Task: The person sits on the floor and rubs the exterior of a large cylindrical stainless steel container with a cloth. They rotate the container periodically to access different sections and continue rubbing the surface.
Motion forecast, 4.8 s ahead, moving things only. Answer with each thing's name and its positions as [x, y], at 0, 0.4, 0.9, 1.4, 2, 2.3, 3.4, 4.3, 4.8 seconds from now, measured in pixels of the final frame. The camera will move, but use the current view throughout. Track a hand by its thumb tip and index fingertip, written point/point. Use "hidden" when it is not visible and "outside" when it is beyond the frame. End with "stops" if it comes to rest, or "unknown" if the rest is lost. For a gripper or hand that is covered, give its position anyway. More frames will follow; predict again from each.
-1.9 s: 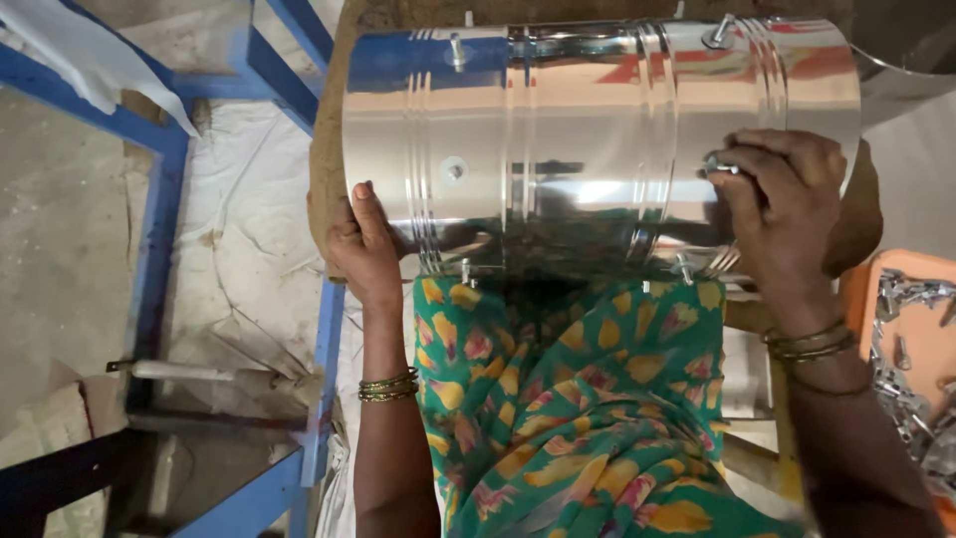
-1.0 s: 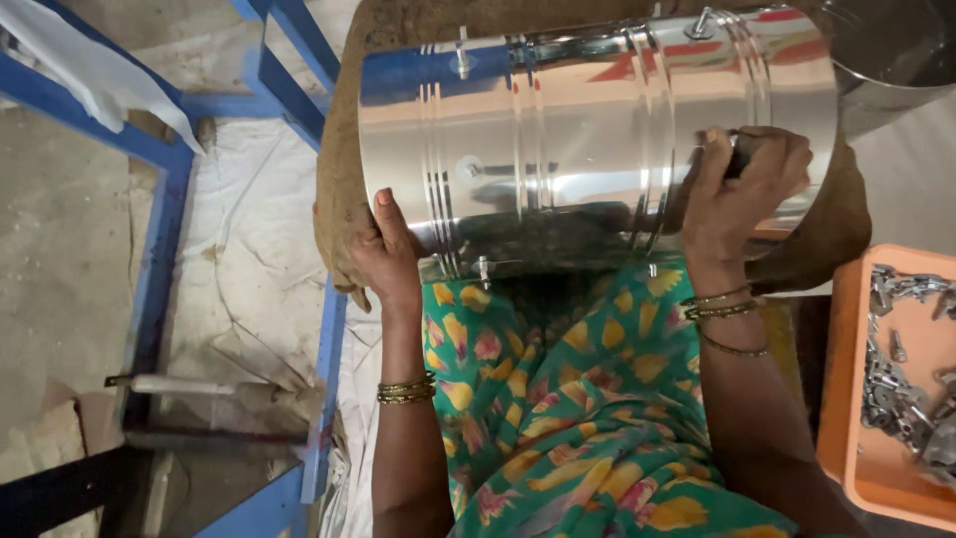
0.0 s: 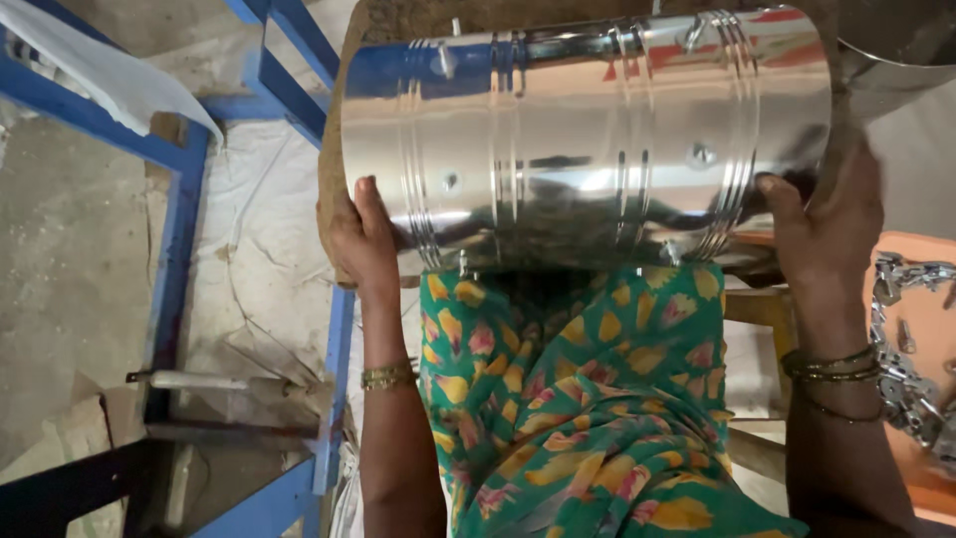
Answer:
large stainless steel cylinder with bolts: [587, 146] [586, 137] [584, 137] [581, 147] [579, 149] [582, 143] [599, 172] [591, 140] [591, 141]
left hand: [361, 180]/[361, 181] [363, 179]/[365, 180] [353, 191]/[371, 205] [360, 195]/[373, 198] [359, 198]/[377, 203] [364, 191]/[379, 202] [360, 238]/[368, 232] [357, 194]/[373, 209] [359, 196]/[376, 217]
right hand: [756, 173]/[831, 110] [687, 160]/[687, 134] [697, 162]/[704, 151] [687, 167]/[702, 141] [680, 156]/[704, 153] [687, 143]/[715, 154] [821, 218]/[871, 151] [708, 149]/[714, 144] [702, 151]/[726, 157]

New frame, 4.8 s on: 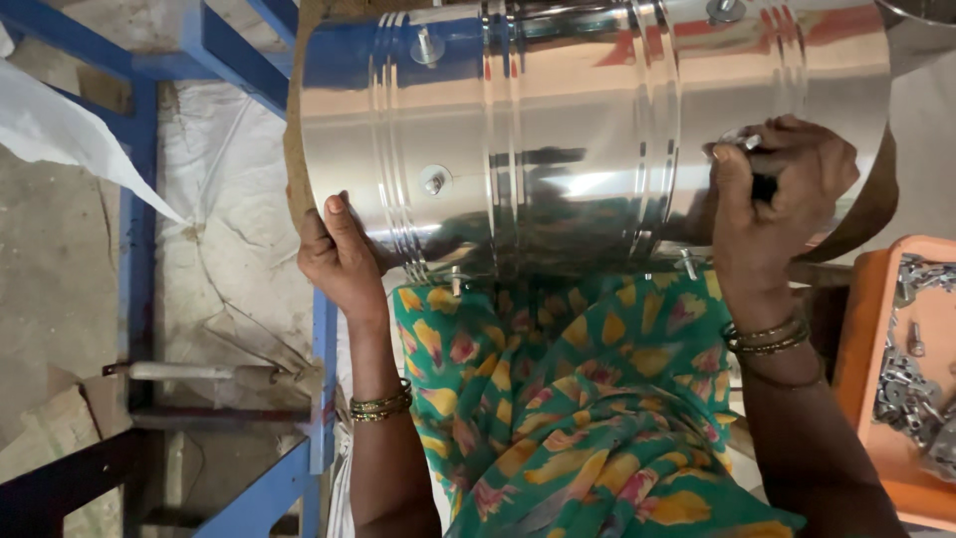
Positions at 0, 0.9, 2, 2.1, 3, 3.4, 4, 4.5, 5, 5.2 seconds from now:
large stainless steel cylinder with bolts: [595, 138] [566, 124] [567, 120] [573, 123] [580, 125] [578, 131] [599, 148] [599, 159] [585, 127] [579, 127]
left hand: [330, 198]/[351, 218] [339, 186]/[356, 219] [345, 193]/[358, 226] [349, 189]/[358, 230] [347, 195]/[361, 228] [348, 192]/[361, 228] [378, 281]/[398, 286] [339, 211]/[348, 214] [348, 173]/[358, 213] [347, 179]/[362, 215]
right hand: [719, 151]/[745, 160] [748, 133]/[794, 159] [764, 119]/[799, 154] [764, 125]/[803, 162] [801, 170]/[802, 133] [763, 152]/[808, 159] [799, 241]/[785, 240] [857, 186]/[880, 137] [746, 166]/[744, 123] [757, 164]/[749, 133]

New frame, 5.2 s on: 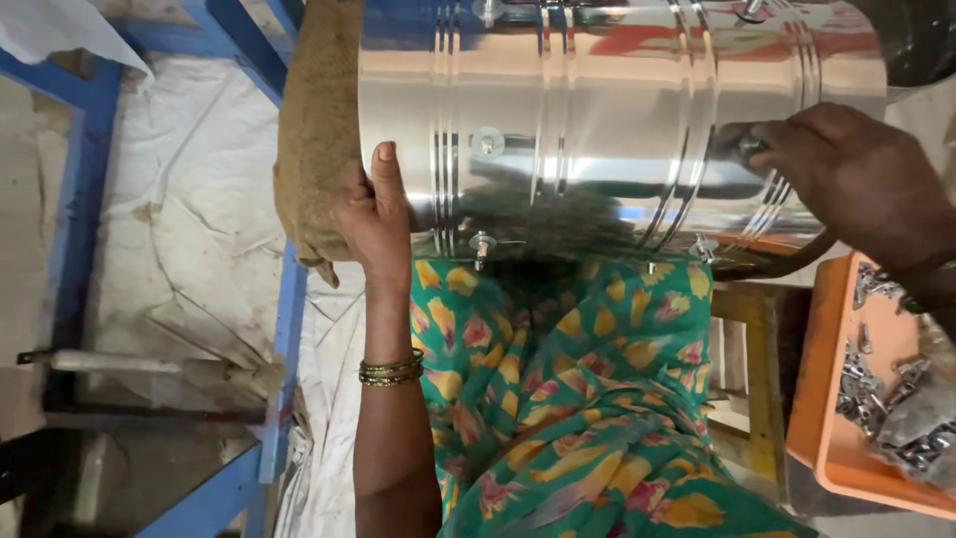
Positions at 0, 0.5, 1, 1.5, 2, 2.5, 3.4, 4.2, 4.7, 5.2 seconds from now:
large stainless steel cylinder with bolts: [618, 120] [613, 116] [627, 129] [629, 162] [641, 135] [647, 125] [647, 135] [637, 130] [650, 117] [641, 118]
left hand: [383, 149]/[389, 189] [382, 148]/[386, 185] [386, 152]/[393, 172] [399, 277]/[408, 270] [390, 155]/[390, 162] [398, 160]/[396, 161] [385, 201]/[399, 210] [368, 167]/[374, 161] [373, 170]/[376, 165] [360, 172]/[375, 177]
right hand: [773, 170]/[768, 141] [767, 162]/[779, 134] [761, 164]/[782, 143] [798, 272]/[775, 264] [839, 174]/[894, 124] [775, 149]/[770, 130] [779, 170]/[827, 142] [830, 171]/[886, 135] [780, 149]/[777, 121] [766, 139]/[768, 128]

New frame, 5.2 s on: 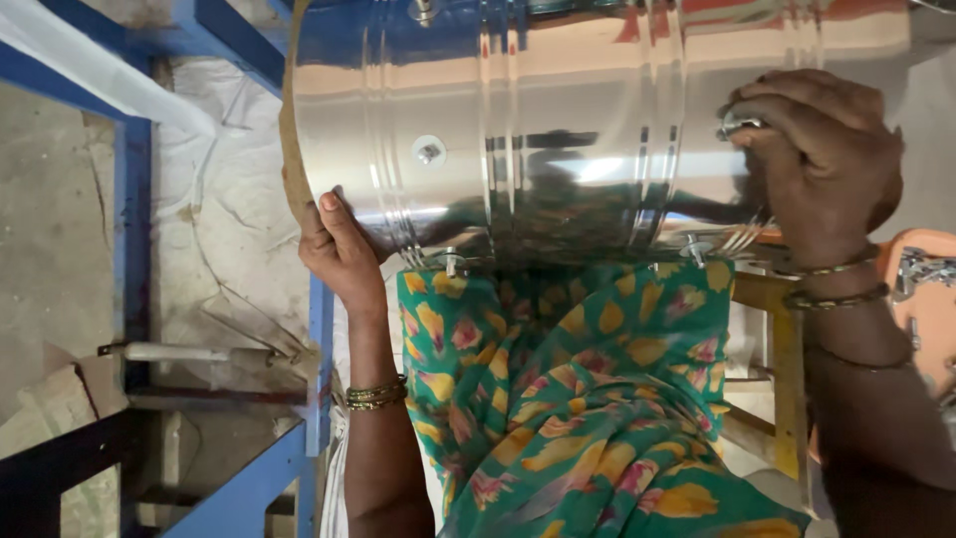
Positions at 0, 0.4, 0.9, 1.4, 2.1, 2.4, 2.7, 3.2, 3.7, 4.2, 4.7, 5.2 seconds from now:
large stainless steel cylinder with bolts: [597, 117] [609, 142] [606, 177] [600, 134] [603, 120] [604, 124] [609, 141] [596, 136] [591, 128] [602, 133] [607, 145] [629, 128]
left hand: [324, 197]/[346, 196] [354, 243]/[369, 238] [340, 269]/[360, 265] [324, 184]/[334, 178] [320, 188]/[343, 205] [318, 191]/[341, 201] [327, 188]/[341, 186] [337, 220]/[350, 210] [330, 220]/[338, 205] [353, 234]/[365, 224] [369, 273]/[384, 266] [342, 167]/[346, 162]
right hand: [735, 130]/[740, 116] [825, 186]/[908, 152] [868, 219]/[850, 218] [792, 169]/[861, 104] [735, 170]/[749, 155] [739, 169]/[749, 158] [732, 163]/[746, 157] [741, 163]/[741, 143] [732, 148]/[747, 143] [746, 143]/[763, 134] [828, 241]/[810, 236] [858, 158]/[952, 90]

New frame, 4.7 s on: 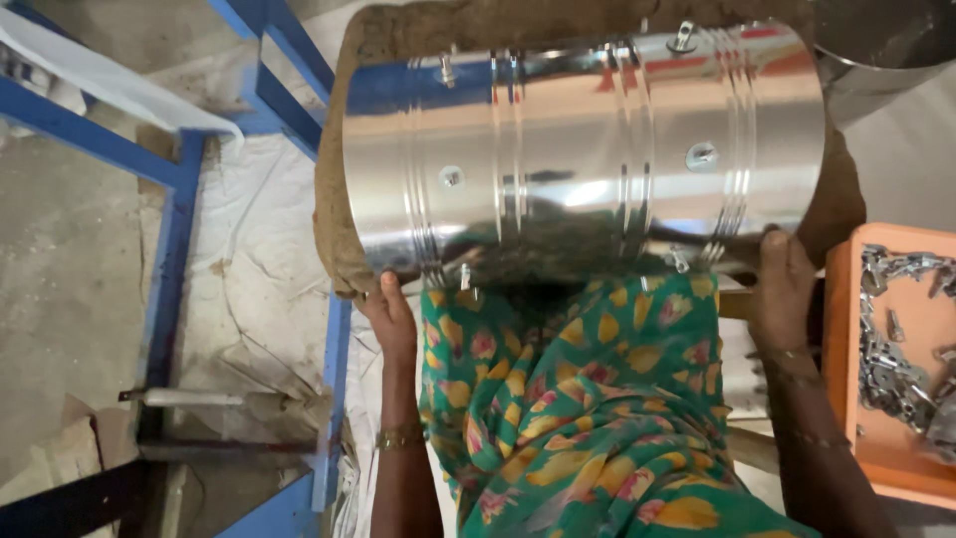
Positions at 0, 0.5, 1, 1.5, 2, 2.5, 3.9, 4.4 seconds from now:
large stainless steel cylinder with bolts: [583, 161] [593, 140] [590, 131] [591, 131] [587, 136] [594, 141] [578, 131] [577, 140]
left hand: [386, 276]/[399, 274] [370, 178]/[373, 178] [367, 170]/[378, 179] [363, 176]/[378, 194] [371, 174]/[380, 183] [411, 275]/[415, 271] [359, 202]/[371, 210] [372, 251]/[383, 257]
right hand: [767, 230]/[755, 229] [772, 157]/[827, 102] [692, 144]/[701, 128] [696, 150]/[717, 149] [696, 123]/[714, 126] [746, 231]/[753, 214] [694, 152]/[701, 140] [716, 173]/[768, 133]

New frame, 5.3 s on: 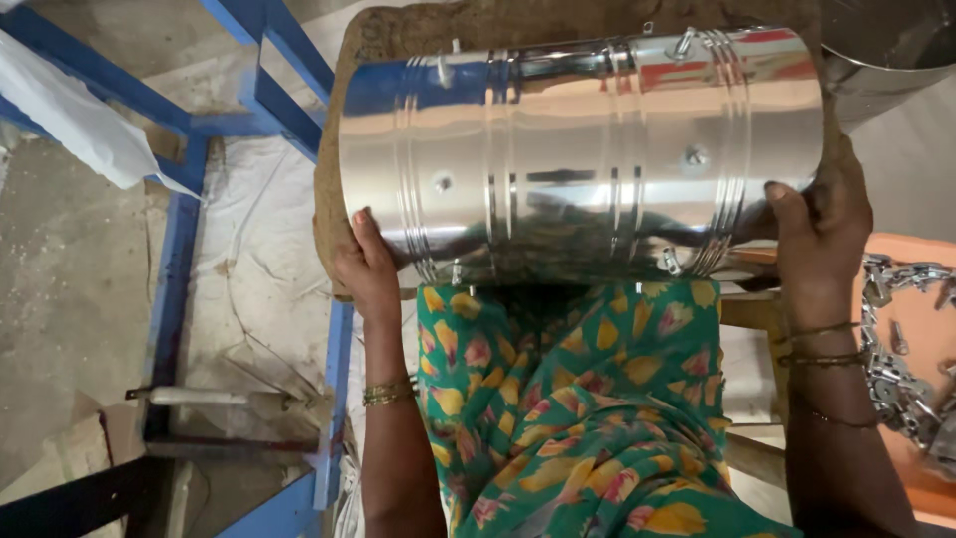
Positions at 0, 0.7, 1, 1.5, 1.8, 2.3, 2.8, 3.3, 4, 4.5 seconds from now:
large stainless steel cylinder with bolts: [580, 161] [583, 153] [583, 156] [587, 182] [576, 183] [579, 153] [577, 152] [577, 153] [578, 162] [577, 202]
left hand: [360, 218]/[367, 214] [357, 234]/[373, 237] [355, 232]/[375, 242] [376, 284]/[386, 296] [389, 295]/[399, 298] [362, 216]/[368, 211] [357, 211]/[369, 214] [355, 221]/[373, 243] [370, 235]/[383, 235] [371, 308]/[376, 300]
right hand: [775, 195]/[820, 132] [704, 178]/[700, 167] [697, 186]/[707, 181] [719, 238]/[788, 194] [732, 272]/[733, 261] [769, 192]/[818, 120] [687, 149]/[686, 131] [685, 158]/[704, 155] [698, 152]/[724, 146] [780, 263]/[772, 260]

